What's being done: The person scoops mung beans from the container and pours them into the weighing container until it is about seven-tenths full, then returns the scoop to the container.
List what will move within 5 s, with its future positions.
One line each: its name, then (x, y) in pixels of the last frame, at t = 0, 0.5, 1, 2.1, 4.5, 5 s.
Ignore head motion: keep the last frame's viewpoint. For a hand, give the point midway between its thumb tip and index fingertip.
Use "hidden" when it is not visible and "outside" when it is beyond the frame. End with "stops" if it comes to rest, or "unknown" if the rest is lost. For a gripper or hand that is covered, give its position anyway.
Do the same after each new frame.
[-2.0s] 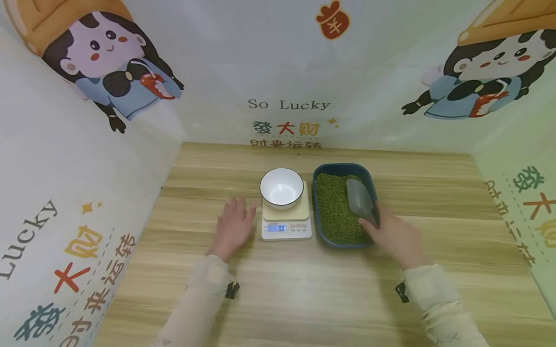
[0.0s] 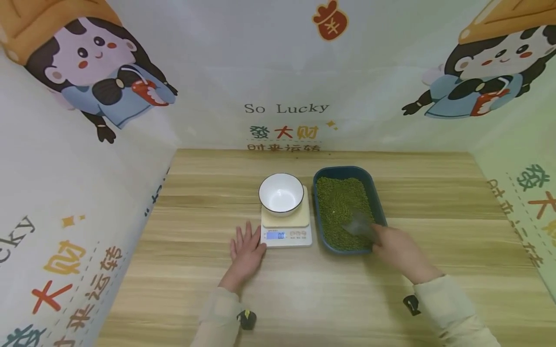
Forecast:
translucent plastic scoop: (361, 227) (351, 221) (349, 217) (345, 209) (357, 197) (356, 186)
right hand: (360, 229) (347, 223) (345, 220) (347, 219) (355, 217) (356, 207)

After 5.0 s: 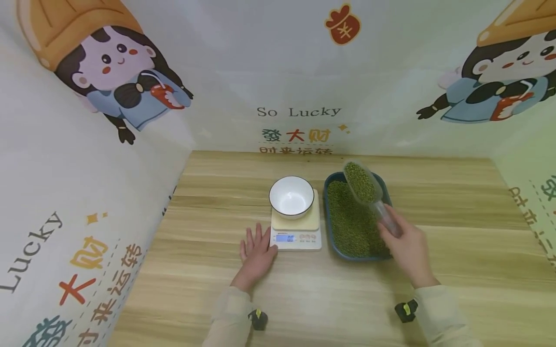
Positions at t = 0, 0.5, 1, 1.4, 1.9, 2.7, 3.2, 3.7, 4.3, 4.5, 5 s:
translucent plastic scoop: (367, 190) (340, 187) (320, 196) (321, 196) (315, 198) (309, 198) (305, 199) stops
right hand: (368, 212) (349, 206) (333, 206) (331, 202) (327, 202) (322, 201) (318, 202) stops

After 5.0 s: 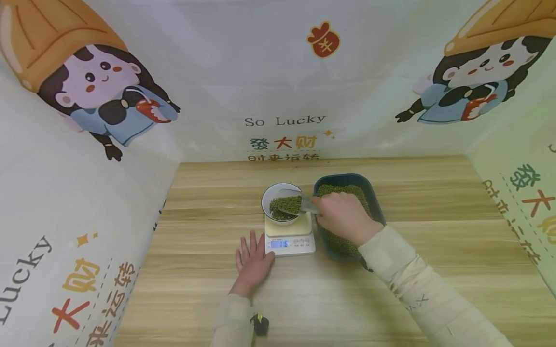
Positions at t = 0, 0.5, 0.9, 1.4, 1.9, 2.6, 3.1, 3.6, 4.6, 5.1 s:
translucent plastic scoop: (295, 203) (295, 203) (295, 202) (294, 202) (295, 201) (298, 200) (295, 199) (297, 199) (372, 219) (367, 243)
right hand: (308, 204) (307, 204) (309, 203) (308, 203) (309, 204) (311, 202) (309, 202) (312, 202) (380, 213) (370, 230)

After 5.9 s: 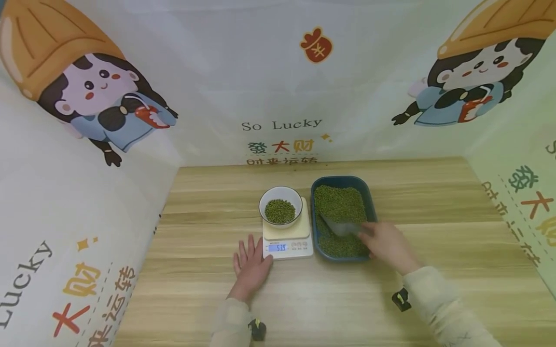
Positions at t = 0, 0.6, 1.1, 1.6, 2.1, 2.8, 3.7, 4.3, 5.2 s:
translucent plastic scoop: (341, 227) (332, 220) (332, 217) (332, 221) stops
right hand: (347, 226) (333, 225) (332, 224) (334, 228) stops

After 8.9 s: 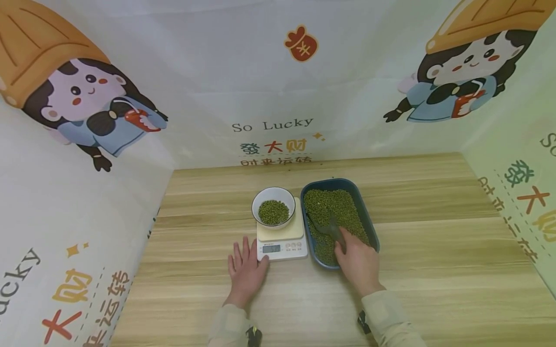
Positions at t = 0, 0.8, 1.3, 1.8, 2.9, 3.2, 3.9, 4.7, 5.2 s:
translucent plastic scoop: (326, 223) (326, 222) (326, 223) (326, 220) (327, 214) stops

